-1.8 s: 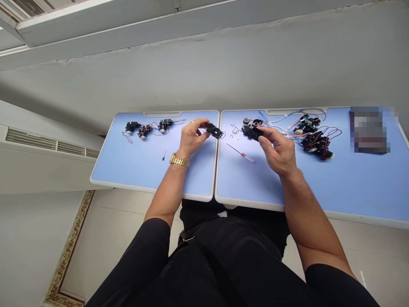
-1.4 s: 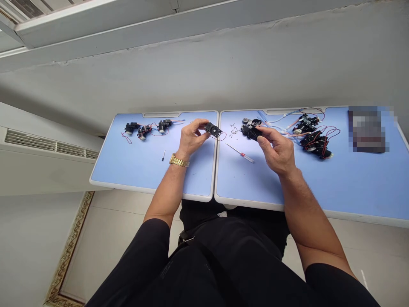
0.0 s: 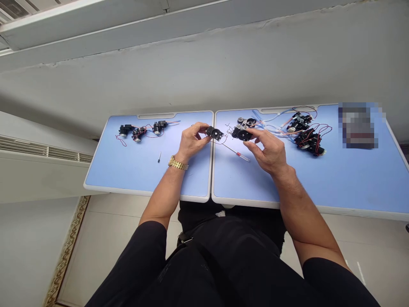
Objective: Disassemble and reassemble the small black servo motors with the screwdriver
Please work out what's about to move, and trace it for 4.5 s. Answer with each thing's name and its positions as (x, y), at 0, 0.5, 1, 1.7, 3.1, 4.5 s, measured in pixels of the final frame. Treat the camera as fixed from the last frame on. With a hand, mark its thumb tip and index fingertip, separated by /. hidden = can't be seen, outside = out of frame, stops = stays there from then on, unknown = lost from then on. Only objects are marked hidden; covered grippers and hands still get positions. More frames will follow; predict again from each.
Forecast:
black servo motor body with red wire: (215, 133) (214, 132) (215, 131) (216, 132) (225, 142) (224, 145)
black plastic servo cover: (242, 134) (280, 114) (261, 129) (260, 130) stops
left hand: (211, 136)/(209, 129) (210, 134)/(208, 128) (211, 134)/(209, 128) (212, 134)/(209, 128) (226, 148)/(228, 136) (226, 150)/(228, 142)
right hand: (244, 142)/(244, 132) (280, 126)/(281, 112) (264, 132)/(264, 127) (262, 135)/(262, 129) (231, 149)/(227, 140) (230, 152)/(228, 141)

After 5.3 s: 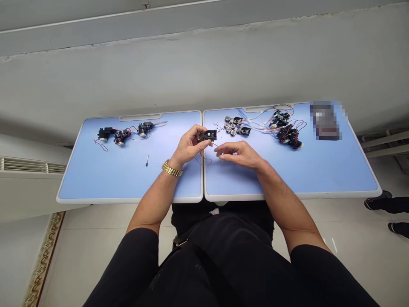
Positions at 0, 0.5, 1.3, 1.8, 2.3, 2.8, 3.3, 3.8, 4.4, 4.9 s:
black servo motor body with red wire: (208, 136) (213, 138) (215, 143) (215, 143) (216, 142) stops
small round metal and black motor part: hidden (233, 133) (230, 137) (232, 138) (231, 138) (232, 140) (228, 141) (229, 140) (232, 144) (231, 144)
left hand: (211, 143)/(208, 136) (216, 146)/(213, 135) (217, 150)/(220, 141) (219, 151)/(221, 141) (220, 150)/(221, 139) (220, 149)/(221, 139) (220, 150)/(221, 140) (220, 150)/(221, 140) (219, 150)/(222, 141) (217, 147)/(220, 138)
right hand: (219, 157)/(214, 153) (235, 138)/(233, 132) (229, 141)/(228, 134) (229, 143)/(228, 137) (228, 144)/(228, 138) (229, 145)/(228, 139) (225, 147)/(224, 143) (227, 146)/(228, 139) (232, 147)/(230, 143) (246, 135)/(243, 133)

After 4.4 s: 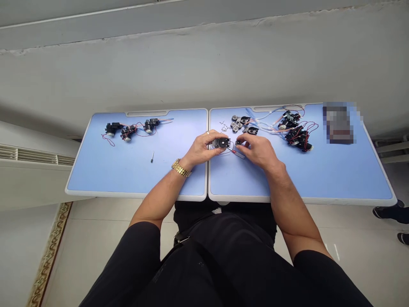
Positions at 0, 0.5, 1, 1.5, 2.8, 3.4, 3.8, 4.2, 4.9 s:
thin pale strip with blue tip: hidden hidden (260, 121) (264, 110) (229, 132) (225, 153) (225, 154) (224, 157) hidden
left hand: (225, 149)/(229, 140) (223, 146)/(226, 137) (224, 147)/(227, 137) (225, 149)/(228, 138) (225, 153)/(227, 143) (223, 144)/(225, 140) (223, 144)/(224, 142) (222, 147)/(223, 145) (224, 151)/(226, 147)
right hand: (238, 147)/(236, 143) (253, 135)/(250, 133) (268, 132)/(266, 131) (274, 129)/(271, 129) (237, 144)/(235, 141) (225, 144)/(223, 140) (225, 144)/(225, 141) (223, 145)/(224, 143) (224, 152)/(217, 135)

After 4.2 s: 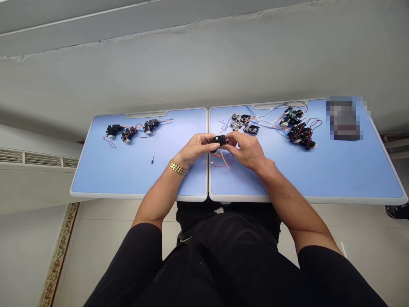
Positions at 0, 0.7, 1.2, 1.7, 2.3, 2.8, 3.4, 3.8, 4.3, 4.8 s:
right hand: (223, 145)/(224, 143) (224, 152)/(216, 134) (228, 147)/(222, 140) (228, 145)/(222, 142) (225, 146)/(224, 143) (226, 146)/(227, 143) (228, 145)/(227, 145) (228, 146)/(225, 145) (224, 151)/(222, 146) (230, 149)/(223, 145)

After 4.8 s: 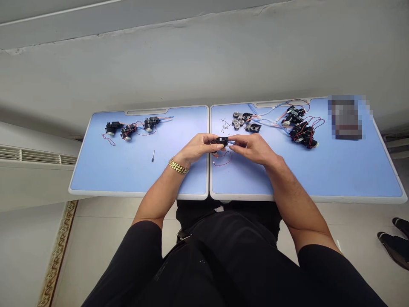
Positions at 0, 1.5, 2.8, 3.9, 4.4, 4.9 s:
left hand: (226, 148)/(225, 145) (227, 155)/(229, 146) (222, 146)/(227, 137) (229, 146)/(230, 142) stops
right hand: (232, 147)/(224, 143) (229, 148)/(229, 147) (231, 144)/(230, 143) (231, 147)/(230, 146) stops

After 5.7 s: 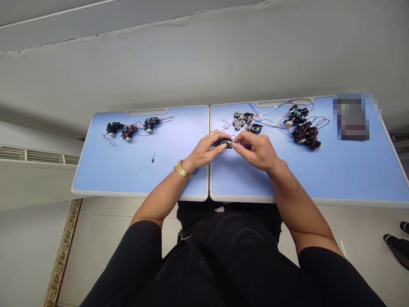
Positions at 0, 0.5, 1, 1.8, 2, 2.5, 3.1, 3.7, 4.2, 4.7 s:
left hand: (229, 147)/(232, 141) (227, 144)/(231, 140) (228, 145)/(231, 140) (228, 145)/(231, 142) (227, 147)/(232, 143) (230, 151)/(232, 143) (229, 155)/(232, 148) (229, 158)/(233, 149) (227, 151)/(229, 139) (225, 139)/(228, 135)
right hand: (233, 146)/(236, 147) (232, 144)/(236, 146) (234, 143)/(236, 148) (226, 148)/(222, 142) (227, 147)/(223, 142) (229, 144)/(226, 144) (227, 148)/(227, 153) (233, 149)/(229, 150) (231, 149)/(228, 139) (241, 141)/(238, 138)

